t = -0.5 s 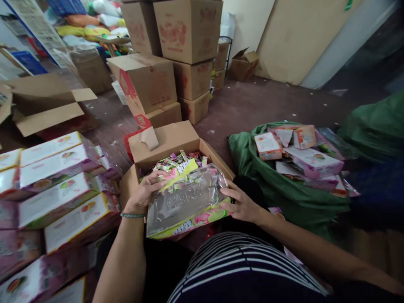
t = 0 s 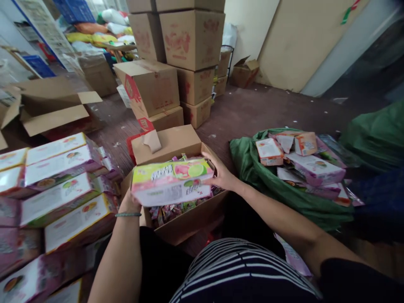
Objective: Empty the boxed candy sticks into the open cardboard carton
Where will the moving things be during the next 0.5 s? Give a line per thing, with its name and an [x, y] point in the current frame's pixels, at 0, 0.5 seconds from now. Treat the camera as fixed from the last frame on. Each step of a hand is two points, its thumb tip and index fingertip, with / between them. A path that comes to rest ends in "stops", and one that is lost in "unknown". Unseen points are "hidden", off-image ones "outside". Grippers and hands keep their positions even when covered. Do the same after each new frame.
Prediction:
green and pink guava candy box: [172, 181] [185, 155]
left hand: [149, 170]/[152, 162] [155, 166]/[149, 171]
right hand: [200, 182]/[200, 153] [208, 152]/[199, 155]

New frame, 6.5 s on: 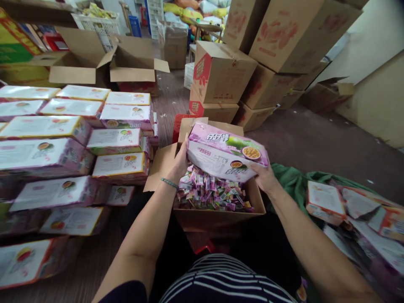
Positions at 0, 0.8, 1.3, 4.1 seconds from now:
left hand: [185, 135]/[195, 139] [180, 130]/[188, 124] [185, 131]/[190, 126] [197, 186]/[190, 169]
right hand: [242, 163]/[246, 146] [250, 155]/[255, 140] [255, 144]/[248, 138] [229, 179]/[229, 177]

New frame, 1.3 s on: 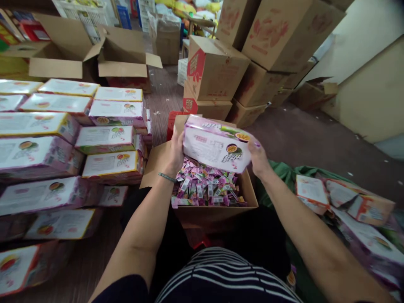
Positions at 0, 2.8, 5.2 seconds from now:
left hand: [181, 129]/[186, 124] [192, 184]/[186, 167] [105, 167]/[117, 166]
right hand: [250, 142]/[243, 137] [224, 177]/[224, 175] unknown

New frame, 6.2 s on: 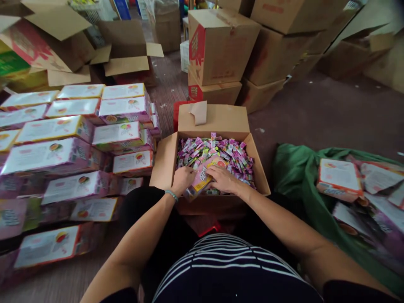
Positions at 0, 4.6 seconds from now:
yellow-edged pink candy box: [204, 174] [223, 138]
left hand: [194, 172]/[194, 177] [172, 123]/[193, 124]
right hand: [206, 185]/[206, 179] [242, 140]/[253, 119]

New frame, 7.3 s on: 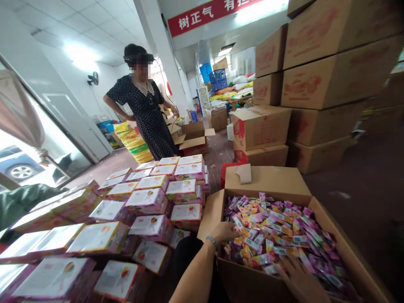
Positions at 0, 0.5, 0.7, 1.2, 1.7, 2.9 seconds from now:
right hand: [288, 278]/[272, 268] [284, 229]/[300, 221] [249, 222]/[260, 218] [238, 248]/[235, 240] [256, 266]/[251, 250] [264, 228]/[258, 226]

